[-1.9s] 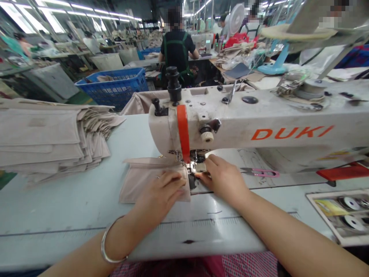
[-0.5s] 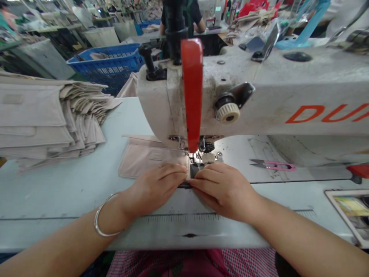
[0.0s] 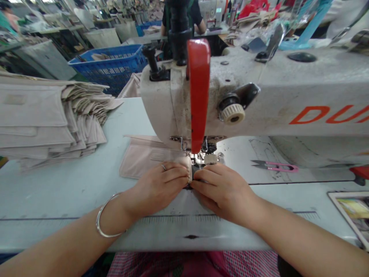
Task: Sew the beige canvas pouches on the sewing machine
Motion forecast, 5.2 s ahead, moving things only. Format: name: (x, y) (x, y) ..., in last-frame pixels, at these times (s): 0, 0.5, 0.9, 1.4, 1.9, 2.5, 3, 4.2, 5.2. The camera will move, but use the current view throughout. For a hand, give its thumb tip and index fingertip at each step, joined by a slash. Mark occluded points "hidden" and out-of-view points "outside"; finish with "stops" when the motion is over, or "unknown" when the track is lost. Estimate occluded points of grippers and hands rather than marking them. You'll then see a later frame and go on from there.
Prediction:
beige canvas pouch: (155, 160) (155, 160) (155, 159) (155, 158) (154, 158) (156, 153) (156, 153) (154, 140) (150, 213)
left hand: (185, 185)/(191, 182) (184, 185)/(191, 182) (184, 178)/(190, 176) (182, 171)/(188, 163) (184, 180)/(195, 172) (184, 176)/(191, 171) (183, 177)/(191, 174) (173, 156)/(187, 154) (183, 171)/(187, 175)
right hand: (198, 190)/(190, 187) (198, 192)/(189, 188) (198, 192)/(191, 187) (191, 182)/(187, 179) (193, 189)/(190, 188) (195, 183)/(190, 179) (200, 182)/(191, 176) (196, 178)/(188, 170) (198, 190)/(184, 177)

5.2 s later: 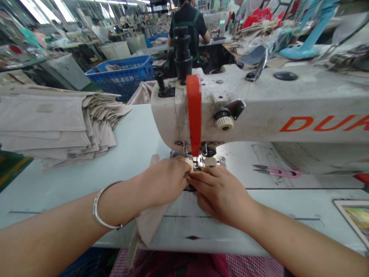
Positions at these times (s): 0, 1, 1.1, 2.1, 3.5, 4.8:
beige canvas pouch: (155, 212) (179, 201) (167, 197) (172, 195) (171, 182) (170, 172)
left hand: (186, 174)/(190, 178) (136, 188)/(169, 198) (127, 200)/(143, 193) (179, 243)/(191, 235) (180, 221)/(192, 218) (182, 210)/(193, 207)
right hand: (200, 193)/(186, 179) (192, 198)/(188, 189) (194, 202)/(196, 203) (206, 255)/(198, 250) (202, 237)/(192, 226) (198, 219)/(187, 209)

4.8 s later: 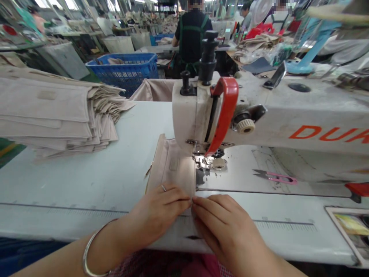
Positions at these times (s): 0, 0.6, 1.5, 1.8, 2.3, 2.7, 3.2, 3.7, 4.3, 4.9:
beige canvas pouch: (173, 171) (171, 154) (168, 136) (167, 135) (167, 136) (162, 143) (158, 173) (161, 182) (161, 178) (162, 172)
left hand: (184, 209)/(194, 207) (185, 181)/(195, 181) (186, 157)/(193, 159) (185, 157)/(192, 159) (186, 158)/(193, 159) (186, 162)/(194, 164) (184, 204)/(190, 182) (200, 207)/(201, 193) (198, 203)/(202, 192) (194, 194)/(198, 184)
right hand: (200, 219)/(190, 208) (200, 192)/(192, 183) (199, 177)/(195, 169) (220, 155)/(219, 156) (220, 157)/(220, 155) (217, 161)/(217, 160) (209, 178)/(201, 178) (208, 187)/(198, 187) (206, 186)/(194, 182) (210, 183)/(198, 181)

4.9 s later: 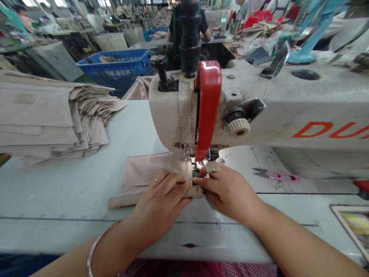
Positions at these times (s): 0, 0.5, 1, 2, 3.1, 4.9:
beige canvas pouch: (156, 177) (156, 167) (156, 154) (155, 154) (155, 150) hidden
beige canvas pouch: (32, 105) (32, 105) (32, 105) (32, 105) (32, 105) (27, 120)
left hand: (190, 198)/(194, 187) (189, 193)/(194, 184) (185, 174)/(191, 168) (187, 170)/(190, 169) (186, 163)/(189, 165) (39, 142)/(50, 124)
right hand: (207, 186)/(194, 184) (204, 186)/(189, 176) (206, 180)/(194, 169) (200, 176)/(193, 176) (199, 170)/(191, 170) unknown

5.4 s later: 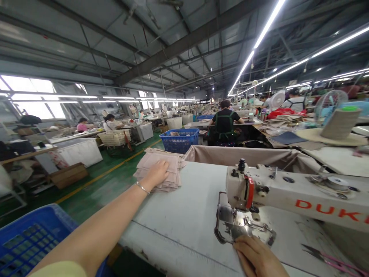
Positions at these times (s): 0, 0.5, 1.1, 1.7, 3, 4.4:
beige canvas pouch: (159, 165) (181, 172) (201, 257) outside (212, 220) (214, 216)
left hand: (171, 172)/(171, 166) (186, 199)/(184, 198) (209, 240)/(210, 241) (223, 250)/(221, 241) unknown
right hand: (241, 251)/(233, 247) (243, 250)/(234, 236) (232, 264)/(230, 255) (251, 272)/outside (239, 238)/(232, 233) (241, 246)/(233, 236)

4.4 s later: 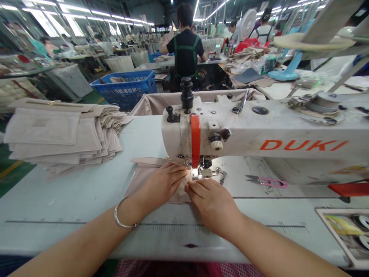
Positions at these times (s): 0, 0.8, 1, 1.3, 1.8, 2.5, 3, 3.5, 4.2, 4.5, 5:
beige canvas pouch: (159, 182) (159, 182) (158, 181) (158, 177) (160, 170) (160, 171) (159, 173) (159, 173) (161, 166) stops
left hand: (184, 178)/(190, 172) (183, 185)/(191, 177) (184, 193)/(195, 184) (184, 192)/(196, 185) (183, 193)/(191, 191) (183, 180)/(188, 180) (186, 188)/(194, 181) (187, 190)/(195, 183) (185, 189)/(194, 186) stops
right hand: (192, 198)/(185, 191) (199, 188)/(198, 187) (197, 207)/(191, 206) (196, 205)/(189, 202) (200, 200)/(193, 199) (193, 190)/(190, 187) (193, 193)/(189, 192) (193, 200)/(189, 199) (194, 196)/(190, 193) (195, 197)/(190, 195) (198, 197)/(192, 195)

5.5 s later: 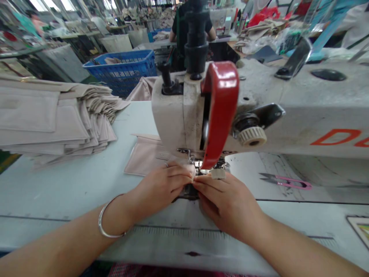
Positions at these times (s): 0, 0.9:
beige canvas pouch: (158, 158) (156, 148)
left hand: (187, 183)/(196, 182) (186, 164)/(191, 164)
right hand: (202, 194)/(192, 187) (201, 185)/(194, 172)

